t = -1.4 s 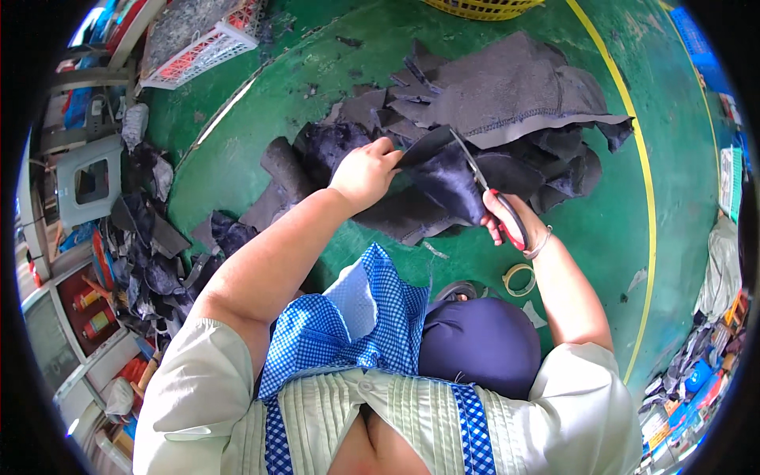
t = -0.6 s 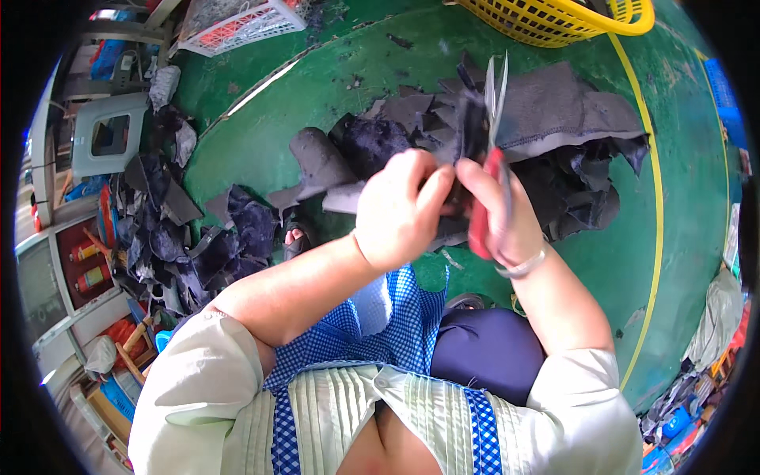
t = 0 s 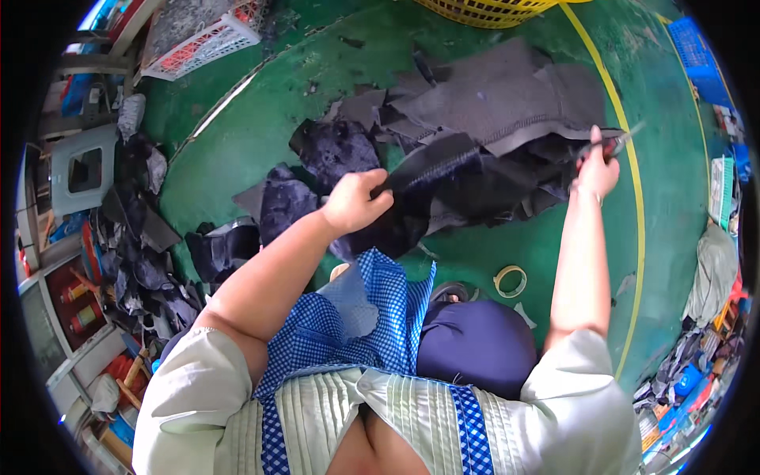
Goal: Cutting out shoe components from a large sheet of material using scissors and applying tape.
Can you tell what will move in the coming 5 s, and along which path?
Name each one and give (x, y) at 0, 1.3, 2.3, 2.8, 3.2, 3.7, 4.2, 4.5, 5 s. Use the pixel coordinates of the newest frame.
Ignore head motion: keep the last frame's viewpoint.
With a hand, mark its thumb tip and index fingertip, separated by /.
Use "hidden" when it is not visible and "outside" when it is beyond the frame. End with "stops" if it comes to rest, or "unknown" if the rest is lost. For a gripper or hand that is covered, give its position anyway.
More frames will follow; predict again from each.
red-handled scissors: (612, 145) (623, 124) (426, 138) (563, 158) (616, 173) (489, 162) (443, 117) (595, 36) (614, 130)
short chain of grey fur-lined pieces: (433, 166) (433, 123) (395, 159) (420, 99) (422, 158) (384, 151) (342, 170) (378, 105) (454, 66)
left hand: (395, 197)/(381, 191) (389, 174)/(386, 148) (393, 154)/(401, 133) (327, 61)/(291, 1) (382, 193)/(383, 171) (364, 199)/(385, 174) (422, 196)/(404, 148) (384, 192)/(374, 168) (409, 89)/(392, 39)
right hand: (605, 129)/(606, 143) (583, 93)/(594, 95) (392, 187)/(412, 151) (548, 31)/(496, 8) (604, 147)/(595, 152) (493, 168)/(495, 185) (440, 134)/(435, 123) (554, 18)/(546, 18) (587, 105)/(586, 109)

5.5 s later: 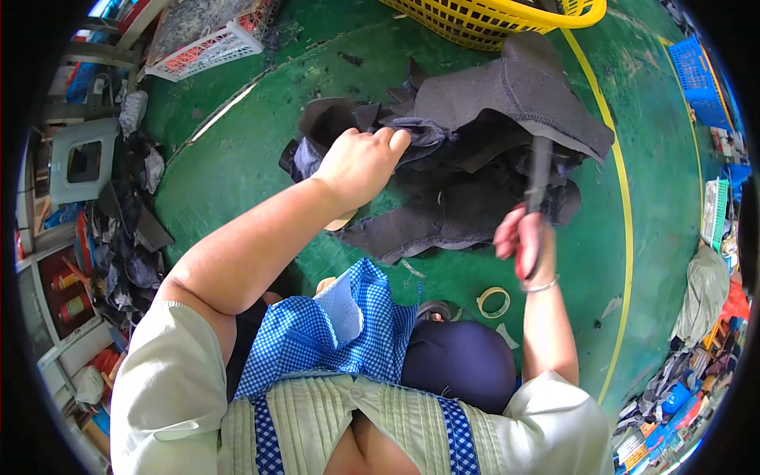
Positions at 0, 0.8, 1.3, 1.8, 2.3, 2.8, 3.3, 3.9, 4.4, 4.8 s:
red-handled scissors: (534, 208) (442, 188) (618, 90) (558, 191) (457, 266) stops
roll of masking tape: (493, 302) (493, 302) (493, 302) (493, 302) (493, 302) hidden hidden (492, 294) (458, 248) (275, 181)
short chain of grey fur-lined pieces: (433, 119) (395, 157) (503, 45) (517, 110) hidden hidden hidden hidden hidden hidden
grey fur-lined boot panel: hidden hidden hidden hidden (239, 87) (366, 156) (330, 244) (303, 172) (293, 196) (274, 197)
grey fur-lined boot panel: hidden hidden hidden hidden (282, 69) (371, 161) (372, 228) (313, 183) (293, 200) hidden
left hand: (389, 171)/(392, 150) (407, 225)/(412, 194) (372, 75)/(343, 42) (443, 142)/(454, 119) outside (423, 207)/(408, 184) (333, 242)/(326, 217) (247, 175)/(262, 165) (262, 188)/(259, 177) (279, 182)/(275, 169)
right hand: (527, 212)/(512, 231) (407, 198)/(400, 194) (591, 59)/(592, 72) (538, 180)/(536, 196) (457, 284)/(466, 267) (387, 218)/(394, 182) (419, 219)/(419, 203) (481, 280)/(485, 293) (458, 238)/(457, 237) (297, 179)/(298, 173)

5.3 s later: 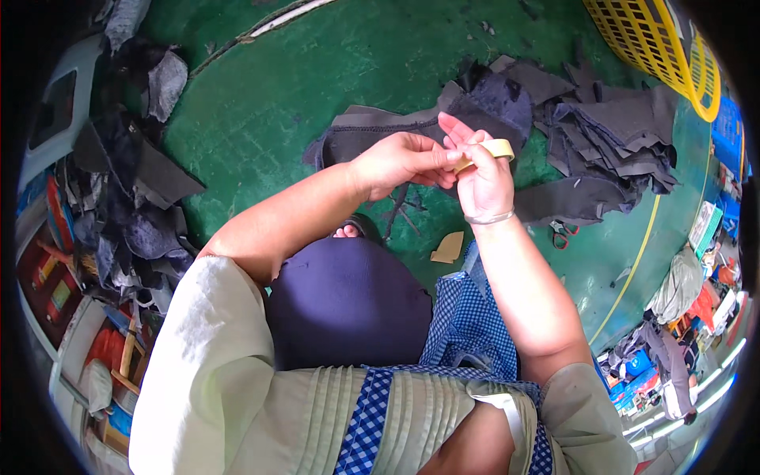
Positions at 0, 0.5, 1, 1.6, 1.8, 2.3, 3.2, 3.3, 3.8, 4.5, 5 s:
roll of masking tape: (484, 154) (445, 176) (436, 135) (493, 155) (522, 115) (450, 160) (445, 144) (444, 142) (537, 201) (543, 222) (536, 200)
grey fur-lined boot panel: (398, 131) (398, 131) (397, 142) (426, 130) (425, 48) (371, 0) stops
grey fur-lined boot panel: hidden hidden hidden hidden (423, 144) (423, 144) (414, 149) (420, 150) (459, 91) (348, 7) (326, 9)
left hand: (456, 151)/(452, 169) (364, 161)/(356, 166) (352, 129)/(338, 128) (379, 126)/(393, 108) (358, 74)/(391, 52) (423, 168)/(420, 183) (370, 139)/(364, 124) (387, 168)/(398, 138) (403, 98)/(439, 64) (366, 25)/outside (198, 234)/(186, 262)
right hand: (466, 142)/(470, 148) (439, 144)/(445, 128) (406, 130)/(419, 130) (453, 148)/(459, 130) (489, 97)/(497, 84) (386, 203)/(415, 118) (417, 139)/(427, 140) (416, 141)/(428, 139) (499, 172)/(507, 182) (507, 203)/(516, 219) (505, 186)/(509, 178)

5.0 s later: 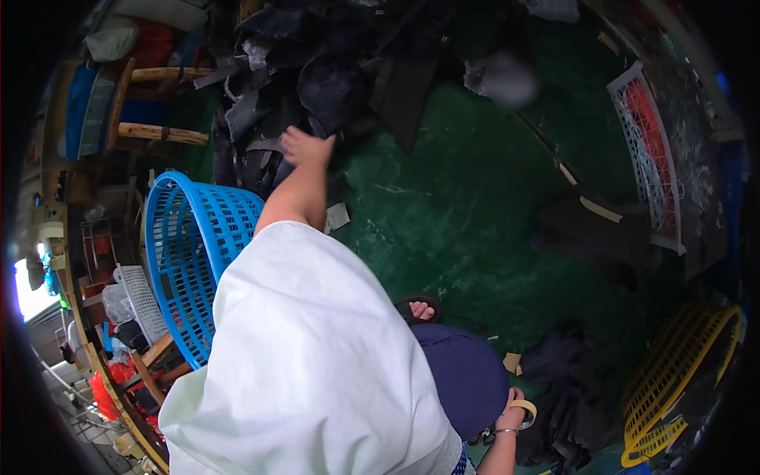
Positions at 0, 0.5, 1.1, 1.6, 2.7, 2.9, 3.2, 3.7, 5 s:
roll of masking tape: (521, 413) (548, 409) (516, 427) (574, 350) (457, 409) (454, 409) (447, 409) (437, 410) (437, 410)
long chain of grey fur-lined pieces: (401, 95) (401, 95) (404, 66) (526, 204) (540, 284) (539, 307) (546, 344) (601, 339) (533, 321)
left hand: (334, 138)/(295, 130) (371, 122)/(362, 110) (446, 79)/(433, 75) (557, 335)/(555, 329) (522, 338)/(526, 335) (545, 344)/(548, 335) (580, 369)/(583, 362) (547, 268)/(561, 271) (485, 313)/(515, 296)
right hand: (513, 390)/(515, 387) (533, 390)/(532, 396) (503, 410)/(507, 411) (544, 323)/(566, 310) (436, 407)/(443, 405) (451, 391)/(463, 393) (517, 355)/(540, 356) (589, 418)/(599, 422) (524, 402)/(531, 401)

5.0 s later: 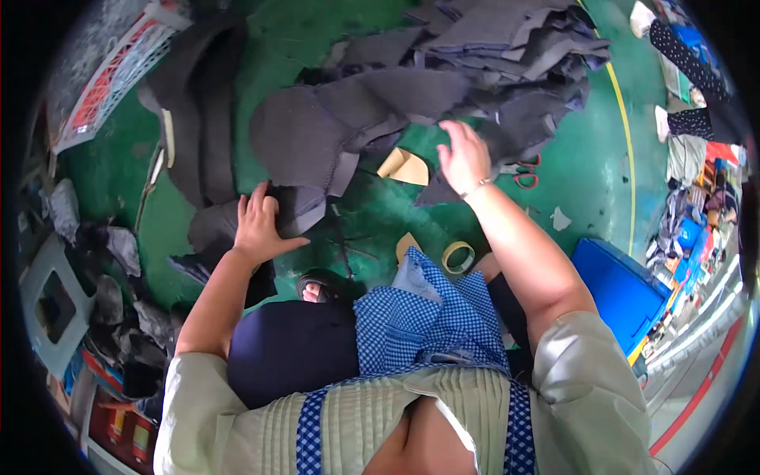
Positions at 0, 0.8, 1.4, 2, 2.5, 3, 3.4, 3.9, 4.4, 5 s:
red-handled scissors: (522, 170) (522, 170) (509, 186) (521, 200) (326, 282) (281, 274) (311, 136) (324, 269) (274, 282) (283, 168)
long chain of grey fur-lined pieces: (315, 154) (293, 203) (289, 199) (279, 216) (277, 227) (255, 240) (288, 190) (307, 180) (285, 187) (253, 176)
left hand: (296, 238)/(274, 202) (283, 228)/(268, 226) (275, 231)/(272, 224) (273, 243)/(267, 237) (273, 251)/(264, 248) (254, 264)/(253, 251) (270, 267)/(268, 227) (300, 230)/(289, 216) (290, 240)/(279, 227) (261, 277)/(227, 240)
right hand: (450, 141)/(449, 129) (544, 209)/(546, 192) (526, 181)/(525, 174) (543, 202)/(548, 190) (359, 256)/(385, 268) (311, 260)/(331, 257) (314, 102)/(344, 91) (382, 224)/(395, 253) (332, 223)/(345, 264) (291, 116)/(314, 70)

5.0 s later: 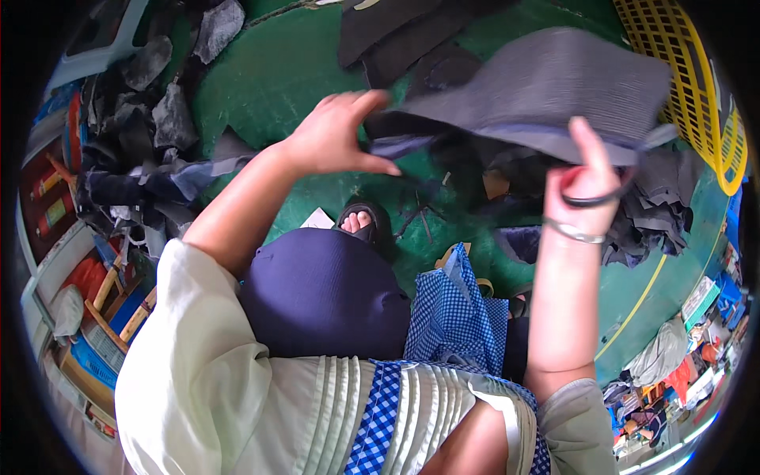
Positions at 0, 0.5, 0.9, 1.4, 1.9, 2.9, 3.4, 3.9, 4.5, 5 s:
red-handled scissors: (617, 166) (600, 194) (623, 176) (487, 176) (544, 99) (459, 180) (573, 80) (602, 180) (448, 165) (458, 139)
long chain of grey fur-lined pieces: (499, 107) (432, 185) (441, 161) (433, 163) (442, 122) (410, 147) (434, 76) (396, 156) (375, 165) (353, 184)
left hand: (382, 172)/(381, 114) (387, 180)/(383, 153) (419, 160)/(409, 135) (410, 169)/(405, 143) (410, 174)/(412, 104) (392, 167)/(393, 144) (367, 135)/(362, 43) (411, 151)/(407, 127) (395, 156)/(368, 141) (399, 182)/(386, 166)
right hand: (581, 121)/(600, 113) (582, 169)/(593, 161) (609, 159)/(608, 173) (475, 176)/(486, 206) (488, 98)/(503, 99) (449, 185)/(461, 221) (489, 61)/(509, 76) (595, 161)/(571, 178) (433, 171)/(455, 207) (442, 144)/(445, 180)

